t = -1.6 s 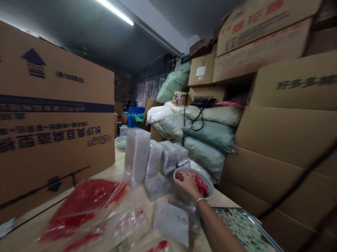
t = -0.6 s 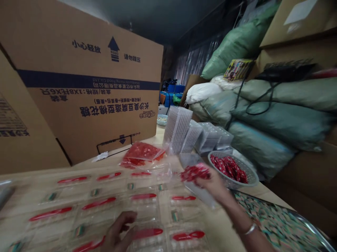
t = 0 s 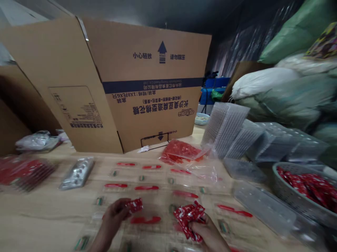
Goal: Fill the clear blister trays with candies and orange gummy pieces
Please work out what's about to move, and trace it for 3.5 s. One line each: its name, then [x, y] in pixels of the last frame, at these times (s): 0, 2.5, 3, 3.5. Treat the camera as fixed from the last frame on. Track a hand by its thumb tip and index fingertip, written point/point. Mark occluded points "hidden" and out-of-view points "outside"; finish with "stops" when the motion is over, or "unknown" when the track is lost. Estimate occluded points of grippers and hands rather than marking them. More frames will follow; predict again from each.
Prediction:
bunch of red candy packets: [190, 218] hidden outside outside
red candy packet: [135, 205] [126, 173] stops
left hand: [136, 205]/[133, 203] [108, 190]/[106, 195] [136, 240]/[137, 233] [102, 240]/[103, 236]

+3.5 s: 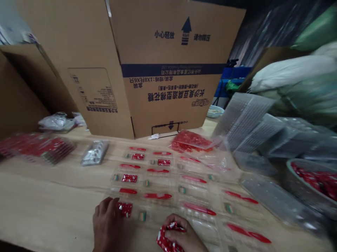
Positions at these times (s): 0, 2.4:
left hand: [123, 206]/[124, 203] [190, 197]/[199, 194]
right hand: [164, 235]/[164, 228] [199, 201]/[190, 177]

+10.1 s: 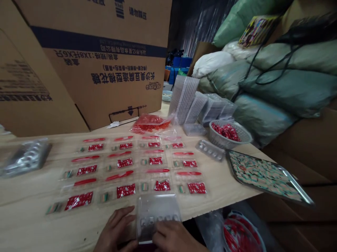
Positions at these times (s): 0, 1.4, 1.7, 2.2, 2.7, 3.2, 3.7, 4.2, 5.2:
stack of clear blister trays: [158, 216] [160, 205] [162, 212] [162, 210] [162, 211] [163, 208] [163, 213] [158, 212] [159, 209]
left hand: [136, 243]/[139, 220] [154, 220]/[151, 215] [160, 234]/[153, 220] [161, 234]/[153, 221] [160, 240]/[153, 222] [158, 230]/[151, 222] unknown
right hand: [154, 243]/[155, 240] [159, 227]/[163, 217] [170, 238]/[167, 221] [170, 239]/[167, 221] [171, 237]/[167, 221] [164, 231]/[166, 230] [189, 209]/[185, 207] [164, 235]/[165, 228] outside/[160, 238]

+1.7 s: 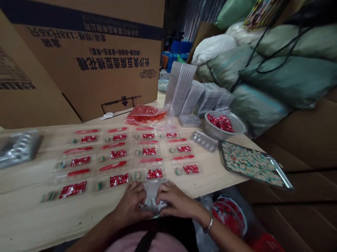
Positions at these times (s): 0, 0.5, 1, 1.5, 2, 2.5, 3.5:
stack of clear blister trays: [153, 197] [152, 196] [152, 196] [153, 194] [152, 198] [148, 198] [145, 196]
right hand: [159, 218]/[156, 205] [158, 220]/[157, 205] [159, 218]/[157, 205] [154, 213]/[156, 212] [176, 195]/[173, 192] [153, 216]/[155, 211] [149, 234]/[144, 221]

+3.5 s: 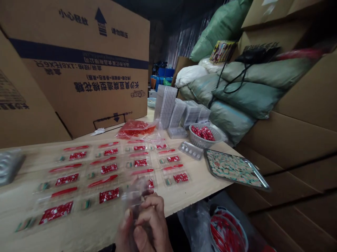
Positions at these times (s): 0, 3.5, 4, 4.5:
stack of clear blister trays: [135, 203] [141, 123] [151, 157] [143, 182]
left hand: [126, 210]/[136, 192] [139, 116]/[141, 116] [138, 145]/[141, 144] [142, 185]/[144, 180]

